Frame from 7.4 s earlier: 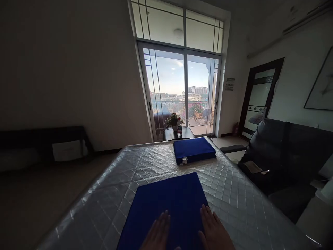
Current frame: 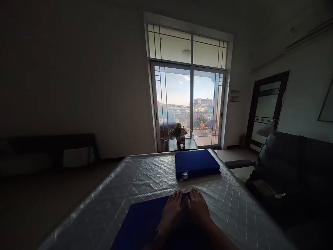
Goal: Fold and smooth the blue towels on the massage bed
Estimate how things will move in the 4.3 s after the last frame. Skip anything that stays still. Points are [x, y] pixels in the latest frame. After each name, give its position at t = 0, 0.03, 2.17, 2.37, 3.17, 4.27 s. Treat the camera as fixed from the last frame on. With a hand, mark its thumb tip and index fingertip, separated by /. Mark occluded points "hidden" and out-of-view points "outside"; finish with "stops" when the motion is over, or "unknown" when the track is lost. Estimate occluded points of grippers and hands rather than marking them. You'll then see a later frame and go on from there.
right hand: [188, 200]/[190, 191] [188, 200]/[190, 190] [187, 211]/[188, 196] [187, 213]/[188, 196] [187, 206]/[192, 194] [186, 207]/[191, 194]

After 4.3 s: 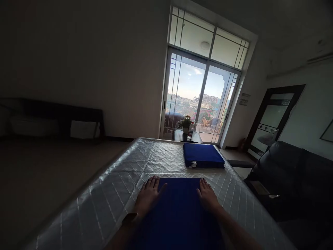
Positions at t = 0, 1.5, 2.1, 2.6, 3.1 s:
left hand: [165, 186]/[158, 178] [182, 199]/[179, 188] [146, 201]/[161, 191] unknown
right hand: [198, 189]/[201, 181] [199, 195]/[200, 186] [198, 195]/[201, 186] [201, 201]/[203, 190] [201, 201]/[202, 191]

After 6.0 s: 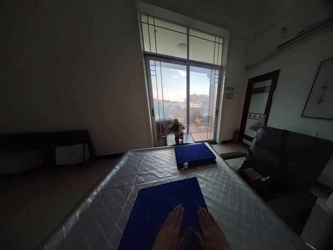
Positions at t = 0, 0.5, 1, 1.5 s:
right hand: [196, 232]/[195, 213] [196, 235]/[195, 215] [192, 232]/[194, 213] [192, 201]/[194, 191]

